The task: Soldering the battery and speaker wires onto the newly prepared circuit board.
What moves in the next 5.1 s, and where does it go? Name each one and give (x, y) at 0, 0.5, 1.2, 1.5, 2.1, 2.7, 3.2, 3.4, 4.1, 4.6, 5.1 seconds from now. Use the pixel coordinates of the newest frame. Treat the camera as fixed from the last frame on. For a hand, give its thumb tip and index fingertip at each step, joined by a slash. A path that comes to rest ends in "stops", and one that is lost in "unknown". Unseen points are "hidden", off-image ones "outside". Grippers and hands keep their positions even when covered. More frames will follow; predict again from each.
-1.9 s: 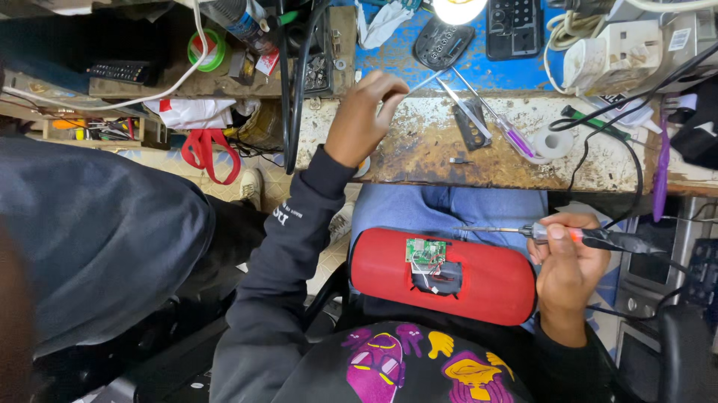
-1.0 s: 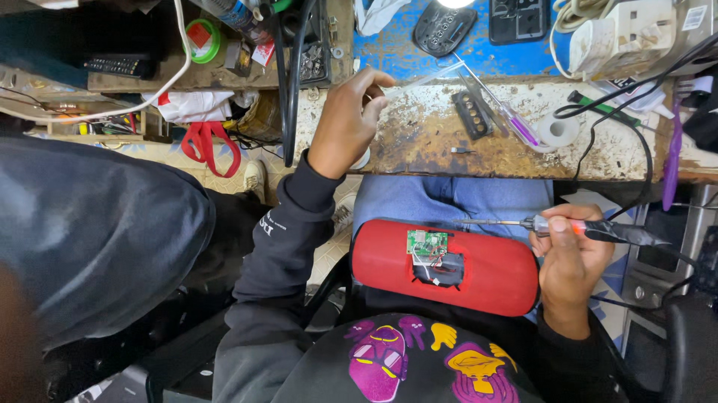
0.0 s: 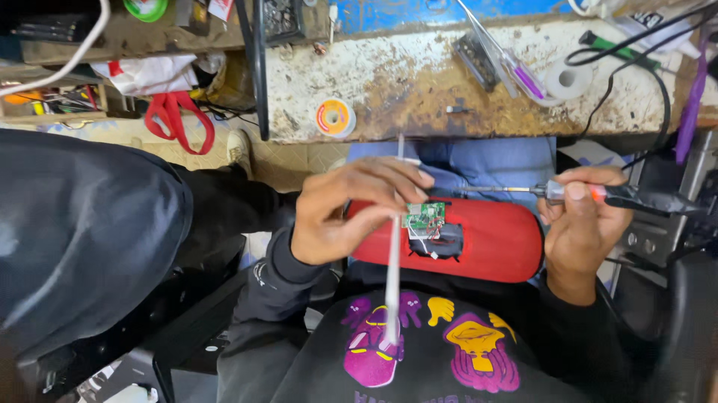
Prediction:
soldering iron with orange light: (567, 193) (551, 182) (547, 181) (549, 178) (551, 178) (552, 181) (568, 189) (571, 193) (551, 215) (545, 214) (542, 214)
translucent hot glue stick: (396, 237) (443, 264) (466, 253) (466, 253) (466, 253) (433, 262) (350, 185) (352, 229) (384, 270) (399, 269) (411, 272)
small green circuit board with wires: (424, 216) (424, 216) (436, 212) (427, 219) (434, 231) stops
left hand: (398, 212)/(401, 210) (431, 254)/(442, 259) (430, 206)/(434, 193) (421, 217)/(419, 201) (420, 220)/(423, 214) (438, 244)/(450, 238) (394, 194)/(399, 188) (390, 224)/(401, 211) (426, 250)/(415, 235) (428, 255)/(425, 233) (434, 256)/(433, 229)
right hand: (575, 187)/(568, 183) (556, 173)/(550, 173) (549, 171)/(547, 173) (553, 167)/(549, 170) (554, 167)/(551, 171) (564, 174)/(559, 175) (585, 179)/(580, 183) (588, 182)/(579, 192) (564, 198)/(565, 207) (554, 200)/(558, 206) (550, 200)/(557, 203)

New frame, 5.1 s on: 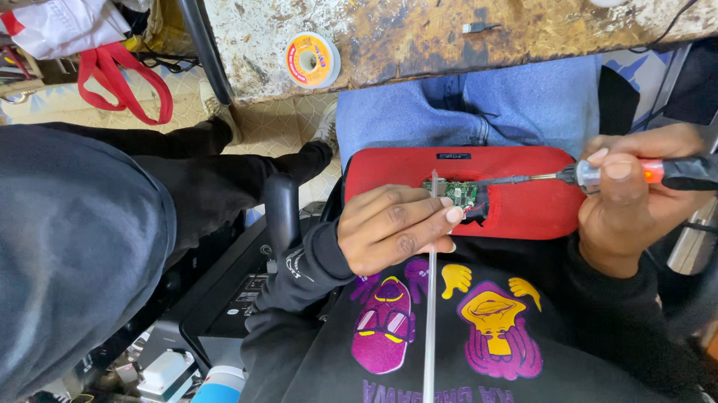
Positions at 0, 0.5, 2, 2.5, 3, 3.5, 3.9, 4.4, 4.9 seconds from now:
soldering iron with orange light: (595, 172) (591, 174) (581, 183) (580, 184) (578, 193) (583, 188) (578, 187) (581, 204) (586, 192)
translucent hot glue stick: (432, 280) (473, 286) (483, 267) (483, 261) (483, 252) (483, 245) (482, 239) (478, 238) (480, 250)
left hand: (456, 242)/(454, 214) (482, 244)/(485, 217) (485, 237)/(478, 227) (483, 238)/(479, 225) (486, 231)/(481, 219) (481, 232)/(483, 215) (484, 228)/(482, 212) (480, 230)/(479, 211) (480, 233)/(477, 221)
right hand: (611, 156)/(613, 153) (612, 154)/(601, 160) (602, 159)/(594, 166) (599, 167)/(594, 171) (592, 175)/(599, 190) (603, 163)/(594, 186) (595, 168)/(587, 180) (599, 189)/(608, 189) (606, 167)/(604, 184)

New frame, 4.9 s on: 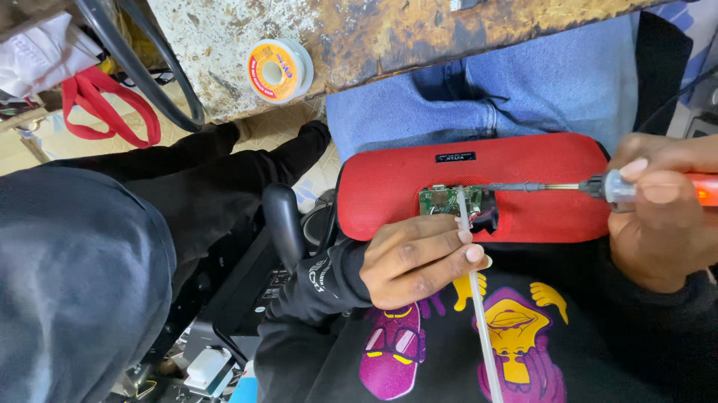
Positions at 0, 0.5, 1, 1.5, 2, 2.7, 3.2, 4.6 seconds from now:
soldering iron with orange light: (617, 187) (609, 187) (606, 189) (608, 190) (607, 188) (603, 189) (601, 190) (613, 192)
translucent hot glue stick: (477, 293) (478, 290) (479, 291) (479, 290) (479, 289) (482, 283) (484, 275) (479, 288)
left hand: (482, 256)/(474, 251) (483, 257)/(476, 249) (481, 261)/(477, 251) (484, 258)/(478, 249) (487, 255)/(479, 247) (487, 255)/(481, 244) (488, 246)/(485, 236) (477, 260)/(477, 252)
right hand: (643, 157)/(640, 175) (638, 168)/(628, 173) (638, 173)/(625, 178) (637, 161)/(627, 179) (625, 159)/(631, 181) (630, 170)/(624, 174) (618, 173)/(619, 173) (647, 164)/(634, 187)

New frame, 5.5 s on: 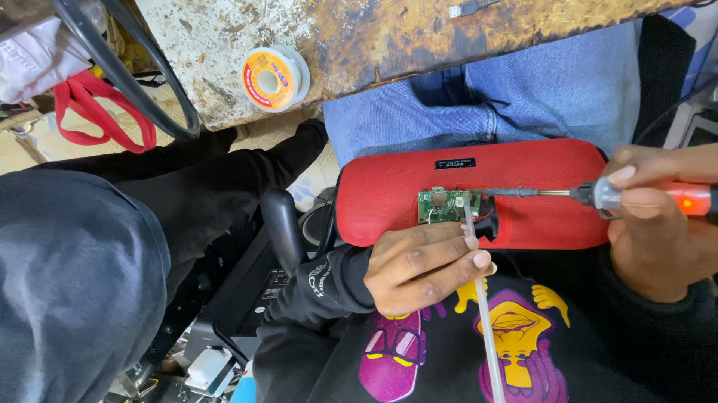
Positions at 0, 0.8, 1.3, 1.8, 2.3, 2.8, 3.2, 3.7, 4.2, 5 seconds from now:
soldering iron with orange light: (607, 194) (613, 192) (609, 188) (620, 182) (617, 187) (617, 185) (617, 185) (616, 184) (613, 186) (606, 189)
translucent hot glue stick: (481, 296) (481, 292) (479, 292) (478, 291) (477, 292) (474, 292) (474, 293) (475, 291) (475, 279) (480, 243)
left hand: (482, 265)/(483, 261) (483, 266)/(481, 260) (486, 262)/(482, 258) (485, 264)/(483, 258) (484, 265)/(482, 259) (483, 260)/(482, 258) (486, 260)/(482, 258) (482, 260)/(483, 256) (489, 254)/(481, 248) (491, 246)/(485, 235)
right hand: (638, 178)/(626, 174) (648, 186)/(637, 180) (640, 179)/(633, 170) (650, 179)/(643, 166) (658, 173)/(636, 175) (653, 176)/(635, 168) (644, 176)/(634, 162) (642, 174)/(634, 165) (623, 160)/(636, 161) (631, 183)/(634, 174)

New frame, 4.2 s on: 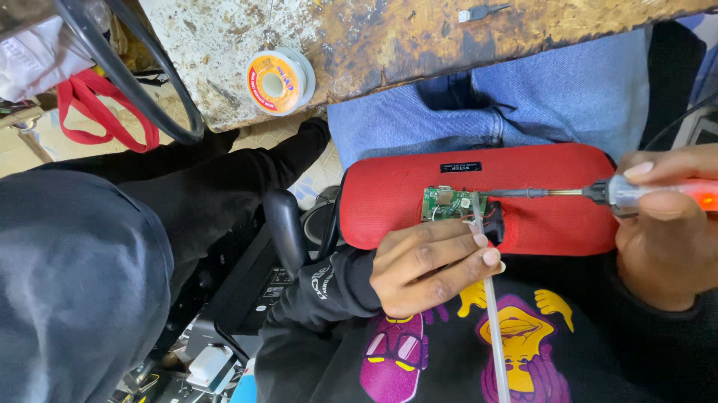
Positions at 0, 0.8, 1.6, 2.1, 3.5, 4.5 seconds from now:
soldering iron with orange light: (623, 193) (615, 196) (644, 190) (643, 183) (675, 182) hidden
translucent hot glue stick: (490, 297) (494, 256) (494, 325) (542, 379) (268, 4) outside
left hand: (497, 261)/(489, 256) (499, 254)/(494, 243) (491, 269)/(487, 264) (497, 263)/(491, 260) (238, 1)/outside (459, 270)/(406, 213)
right hand: (634, 166)/(647, 167) (642, 190)/(645, 180) (669, 166)/(671, 188) (683, 165)/(659, 171) outside/(688, 161) unknown

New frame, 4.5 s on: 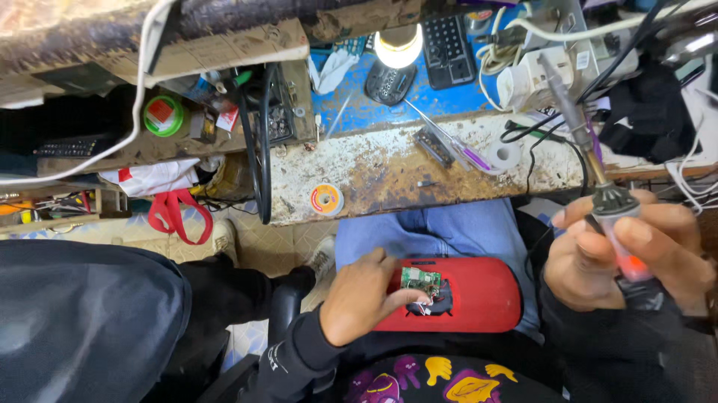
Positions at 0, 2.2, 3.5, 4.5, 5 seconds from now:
small green circuit board with wires: (421, 280) (438, 285) (432, 281) stops
metal tweezers: (449, 144) (449, 144) (427, 158) (509, 248) (494, 271)
left hand: (427, 300)/(394, 275) (425, 280)/(422, 270) (418, 265)/(416, 259) (417, 260)/(413, 258) (413, 259)/(410, 257)
right hand: (592, 226)/(592, 227) (469, 97)/(453, 94) (428, 164)/(436, 153) (485, 257)/(485, 253) (457, 270)/(461, 261)

